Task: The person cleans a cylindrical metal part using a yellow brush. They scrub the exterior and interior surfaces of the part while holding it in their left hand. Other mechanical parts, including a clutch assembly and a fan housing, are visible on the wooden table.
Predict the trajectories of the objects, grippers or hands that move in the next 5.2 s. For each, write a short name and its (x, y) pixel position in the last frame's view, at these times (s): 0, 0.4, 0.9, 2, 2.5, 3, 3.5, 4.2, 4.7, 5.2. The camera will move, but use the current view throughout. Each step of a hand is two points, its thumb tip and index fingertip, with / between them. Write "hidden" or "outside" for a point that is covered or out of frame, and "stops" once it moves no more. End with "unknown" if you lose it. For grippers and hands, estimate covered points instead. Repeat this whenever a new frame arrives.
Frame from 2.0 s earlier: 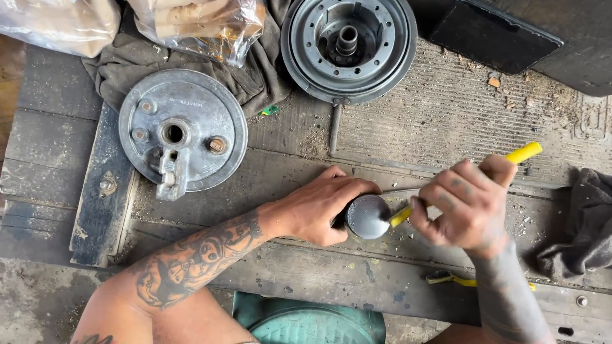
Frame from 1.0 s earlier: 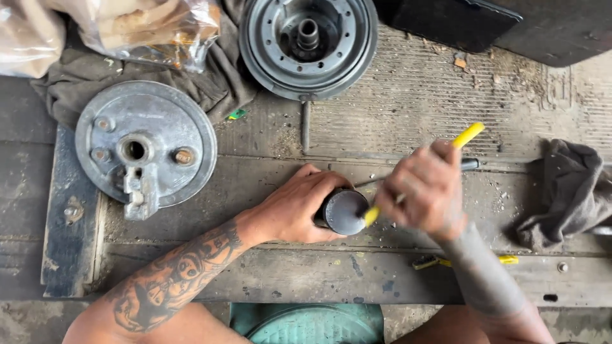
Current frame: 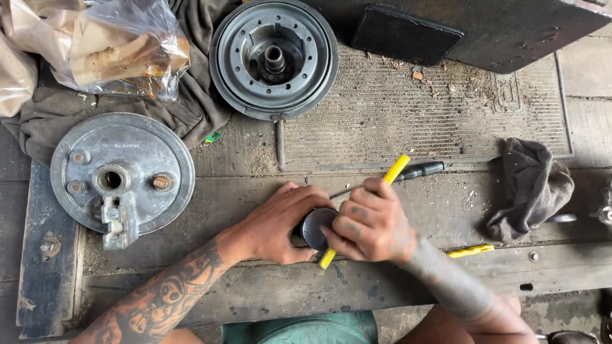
yellow-handled brush: (364, 210) (387, 182) (370, 201) (368, 203) (361, 218) (376, 198) (384, 186) (382, 219) (395, 258) (381, 253)
dark cylindrical metal part: (318, 229) (322, 229) (322, 229) (324, 232) (324, 230) (330, 235) (336, 236) (326, 236) (324, 261) (322, 272)
left hand: (314, 257)/(334, 211) (313, 253)/(328, 204) (315, 253)/(336, 209) (322, 253)/(337, 210) (316, 255)/(336, 211) (326, 253)/(336, 211) (326, 255)/(339, 213) (317, 266)/(328, 216) (334, 285)/(318, 251) (331, 296)/(313, 257)
right hand: (321, 228)/(344, 233) (342, 187)/(363, 196) (328, 217)/(350, 223) (326, 216)/(347, 223) (314, 242)/(340, 244) (327, 219)/(350, 221) (336, 197)/(359, 201) (339, 215)/(354, 226) (350, 245)/(365, 258) (341, 244)/(353, 258)

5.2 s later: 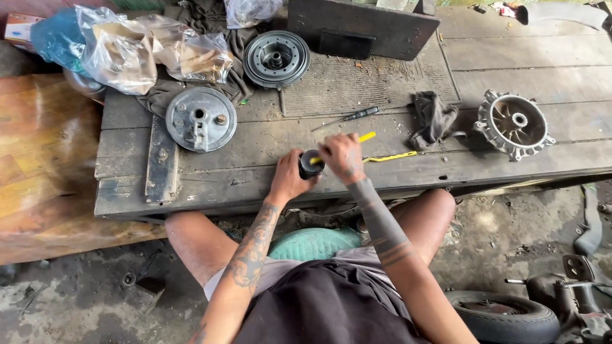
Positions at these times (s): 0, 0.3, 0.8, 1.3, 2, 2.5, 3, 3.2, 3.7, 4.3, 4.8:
right hand: (320, 146)/(327, 152) (320, 147)/(331, 152) (326, 146)/(333, 150) (312, 148)/(320, 151) (324, 152)/(332, 155) (317, 159)/(329, 160) (318, 157)/(326, 159) (313, 158)/(320, 159) (313, 158)/(318, 156) (323, 141)/(332, 143) (321, 139)/(331, 144)

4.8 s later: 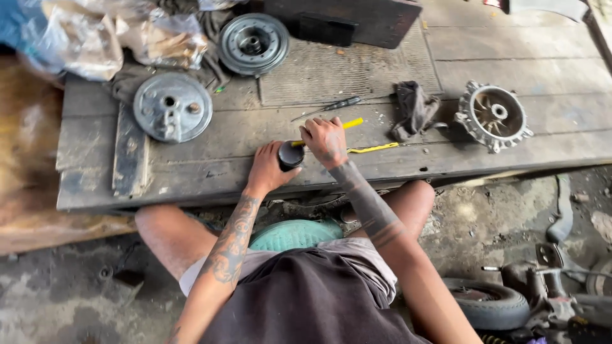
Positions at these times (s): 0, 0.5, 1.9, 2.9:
yellow-handled brush: (327, 133) (318, 135) (303, 130) (331, 135)
right hand: (301, 129)/(310, 135) (290, 140)/(296, 140) (279, 140)/(290, 141) (306, 130)/(316, 137)

